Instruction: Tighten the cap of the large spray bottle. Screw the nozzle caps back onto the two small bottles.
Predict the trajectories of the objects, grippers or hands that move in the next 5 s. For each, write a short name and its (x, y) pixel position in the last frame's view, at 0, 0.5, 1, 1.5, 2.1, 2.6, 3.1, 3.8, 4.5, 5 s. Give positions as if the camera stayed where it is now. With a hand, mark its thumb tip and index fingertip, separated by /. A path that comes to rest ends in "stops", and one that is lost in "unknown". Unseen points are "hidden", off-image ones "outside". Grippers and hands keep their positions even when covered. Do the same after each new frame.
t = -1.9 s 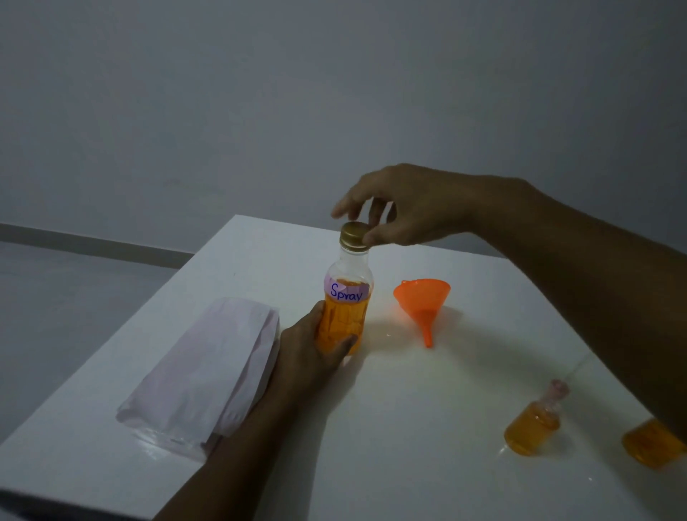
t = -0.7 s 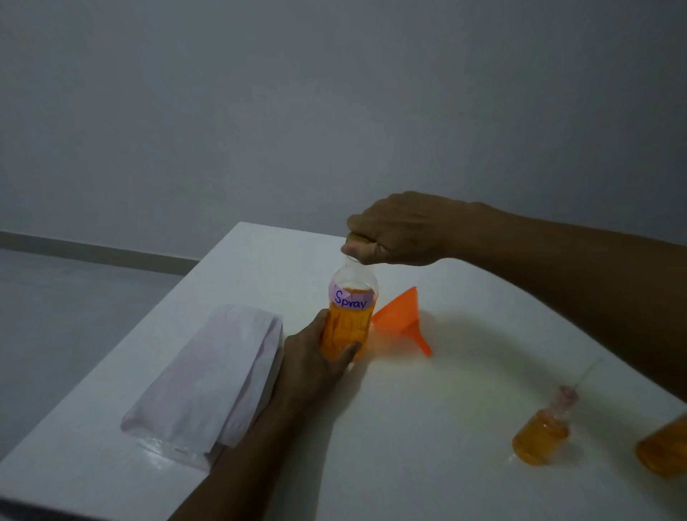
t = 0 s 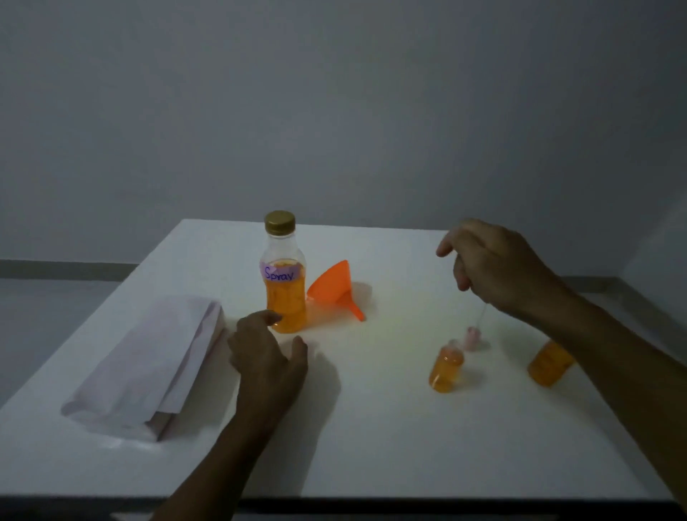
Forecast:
shorter small bottle of orange liquid: (447, 367) (447, 367) (419, 340) (409, 344) (426, 355) (427, 360) (428, 364) (429, 363) (426, 364) (432, 368)
pink spray nozzle with tube: (472, 337) (472, 337) (497, 324) (504, 318) (461, 339) (468, 346) (470, 349) (474, 346) (470, 347) (476, 360)
left hand: (301, 336)/(277, 316) (475, 398)/(446, 343) (438, 348)/(426, 322) (430, 353)/(420, 323) (454, 366)/(438, 332) (456, 371)/(443, 340) (458, 375)/(443, 344) (459, 375)/(444, 343) (457, 376)/(440, 343) (459, 379)/(448, 346)
right hand: (458, 234)/(440, 255) (479, 340)/(493, 333) (493, 327)/(490, 314) (505, 319)/(498, 302) (458, 346)/(452, 330) (463, 332)/(464, 340) (466, 354)/(457, 345) (467, 366)/(463, 331) (462, 353)/(467, 344) (460, 346)/(480, 370)

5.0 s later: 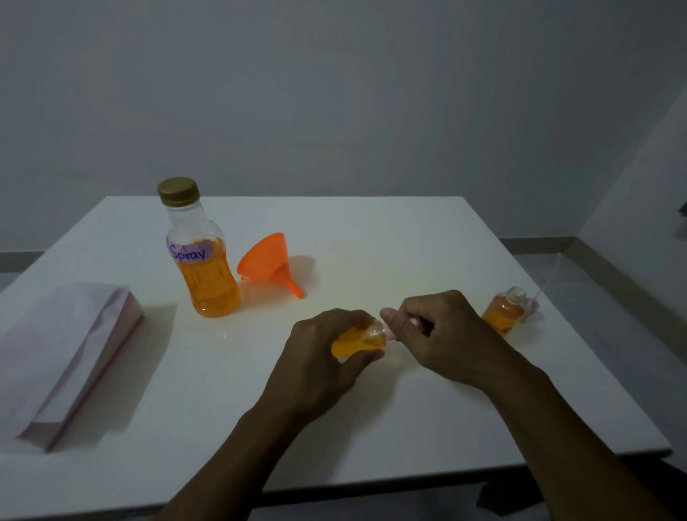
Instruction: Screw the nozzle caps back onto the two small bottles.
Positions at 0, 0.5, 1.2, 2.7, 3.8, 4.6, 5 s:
shorter small bottle of orange liquid: (357, 341) (355, 333) (265, 327) (267, 337) stops
pink spray nozzle with tube: (397, 330) (384, 315) (260, 303) stops
taller small bottle of orange liquid: (502, 313) (502, 313) (502, 313) (428, 324) (392, 344) stops
whitish spray nozzle with tube: (529, 307) (529, 307) (529, 307) (534, 295) (438, 321) (442, 327) (448, 330)
left hand: (382, 351)/(372, 316) (376, 344)/(360, 307) (287, 339)/(261, 308) (426, 340)/(413, 300) (405, 362)/(402, 313) (402, 363)/(399, 314) (406, 367)/(402, 319)
right hand: (382, 316)/(403, 340) (398, 272)/(387, 323) (406, 383)/(411, 385) (522, 294)/(507, 278) (422, 322)/(419, 289) (423, 336)/(439, 324) (418, 318)/(454, 351)

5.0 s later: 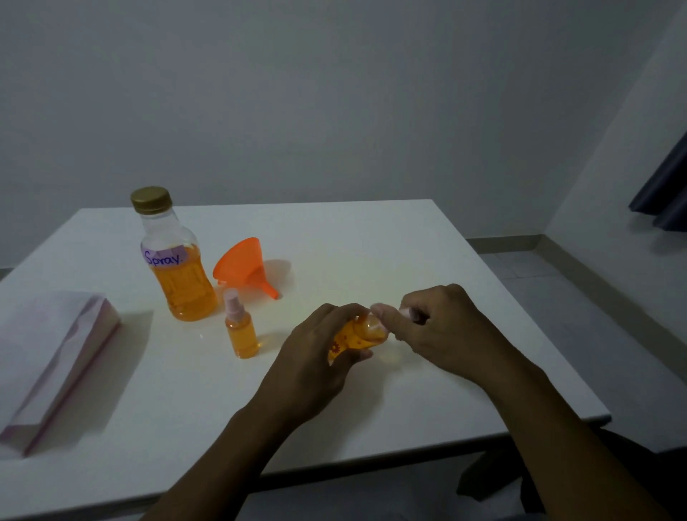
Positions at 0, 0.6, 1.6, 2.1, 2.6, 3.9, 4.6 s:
shorter small bottle of orange liquid: (242, 335) (242, 335) (242, 335) (242, 335) (242, 335) (242, 335) (256, 336)
pink spray nozzle with tube: (233, 304) (233, 304) (233, 304) (233, 304) (233, 304) hidden (258, 302)
taller small bottle of orange liquid: (356, 334) (359, 335) (347, 345) (341, 336) (333, 338) (204, 320) (155, 330)
whitish spray nozzle with tube: (404, 316) (395, 324) (349, 297) (344, 312) (341, 315) (190, 259) (143, 292)
clear nozzle cover: hidden (412, 322) (435, 283) (428, 285) (433, 284) (187, 247) (141, 284)
clear nozzle cover: (231, 297) (231, 297) (231, 297) (231, 297) (231, 297) hidden (258, 295)
left hand: (371, 355)/(366, 311) (370, 356)/(367, 315) (353, 326)/(345, 271) (358, 325)/(360, 294) (355, 325)/(348, 295) (212, 300)/(193, 272) (181, 317)/(137, 286)
right hand: (378, 307)/(413, 336) (379, 321)/(391, 325) (450, 273)/(442, 276) (438, 280)/(434, 277) (429, 283)/(429, 279) (316, 299)/(306, 289) (242, 300)/(252, 293)

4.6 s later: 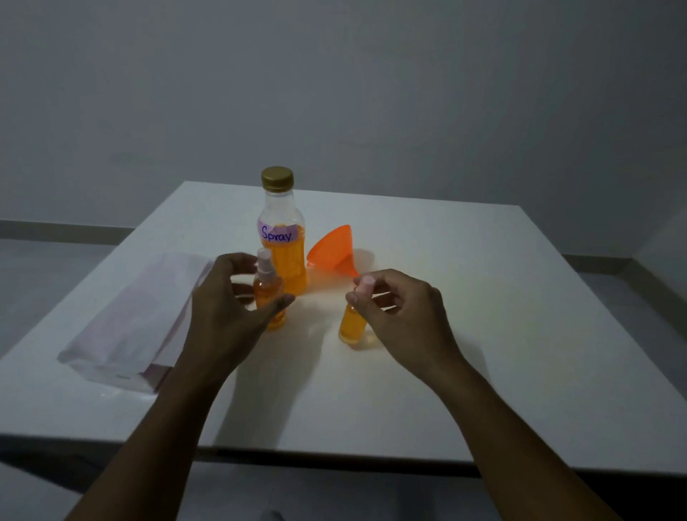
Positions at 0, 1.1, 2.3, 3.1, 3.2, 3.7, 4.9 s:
shorter small bottle of orange liquid: (353, 321) (421, 329) (425, 337) (433, 341) (437, 341) (433, 336) (255, 345)
pink spray nozzle with tube: (364, 289) (447, 300) (436, 309) (451, 324) (460, 325) (451, 316) (247, 312)
clear nozzle cover: (367, 283) (562, 275) (556, 286) (492, 295) (475, 299) (457, 306) (245, 305)
left hand: (293, 292)/(256, 258) (460, 343)/(443, 278) (458, 325)/(455, 285) (461, 341)/(451, 318) (466, 351)/(453, 324) (458, 346)/(436, 322) (277, 342)/(249, 307)
right hand: (355, 285)/(359, 279) (561, 274)/(552, 262) (548, 284)/(546, 275) (489, 302)/(488, 279) (478, 306)/(476, 281) (462, 312)/(458, 287) (387, 403)/(371, 364)

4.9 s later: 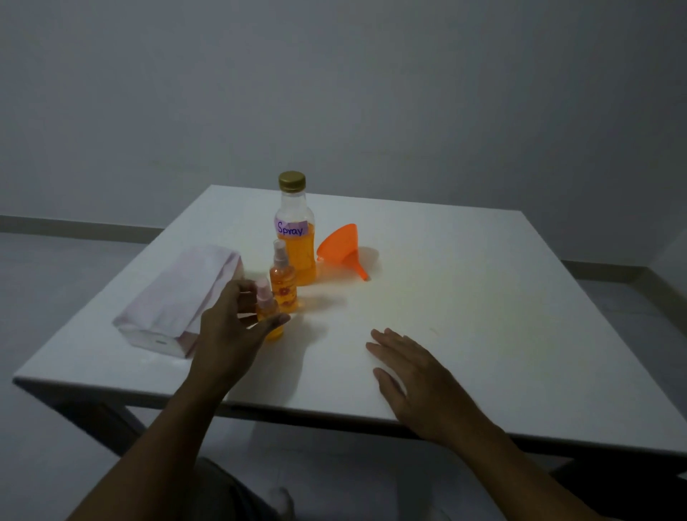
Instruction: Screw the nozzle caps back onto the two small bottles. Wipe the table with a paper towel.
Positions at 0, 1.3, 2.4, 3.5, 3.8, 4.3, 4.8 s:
white paper towel: (177, 292) (177, 292) (209, 281) (384, 341) (421, 337) (435, 360) (484, 334)
left hand: (287, 316)/(265, 288) (269, 299)/(254, 280) (176, 323)/(175, 307) (349, 294)/(365, 297) (384, 299)/(384, 295) (372, 318)/(372, 294) (371, 330)/(370, 305)
right hand: (380, 373)/(369, 343) (377, 373)/(365, 340) (376, 372)/(366, 342) (410, 350)/(399, 336) (452, 337)/(455, 317) (404, 346)/(395, 307) (498, 330)/(492, 310)

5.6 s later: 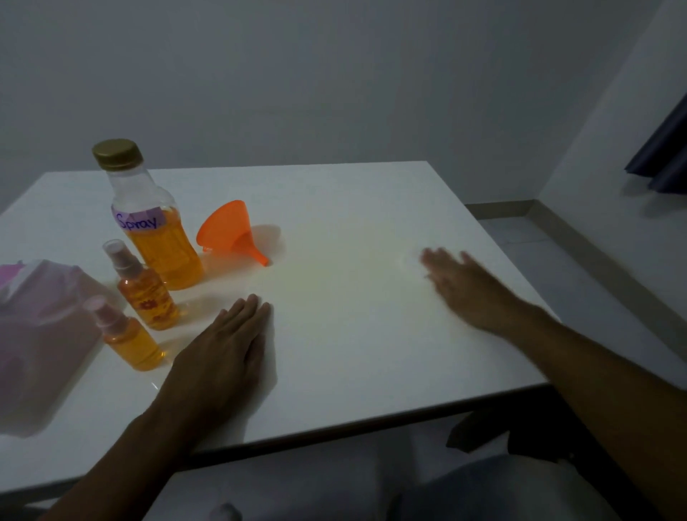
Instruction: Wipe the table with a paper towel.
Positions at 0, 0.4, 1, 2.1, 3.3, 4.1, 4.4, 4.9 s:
white paper towel: (429, 271) (329, 264) (459, 272) (323, 284) (425, 275) (324, 330) (471, 267) (342, 331)
left hand: (262, 334)/(266, 299) (260, 330)/(251, 292) (257, 330)/(248, 296) stops
right hand: (444, 273)/(432, 250) (332, 277)/(322, 252) (461, 288)/(448, 247) (331, 302)/(313, 259) (457, 304)/(418, 260) (370, 347)/(309, 317) (486, 289)/(462, 249) (380, 351)/(332, 309)

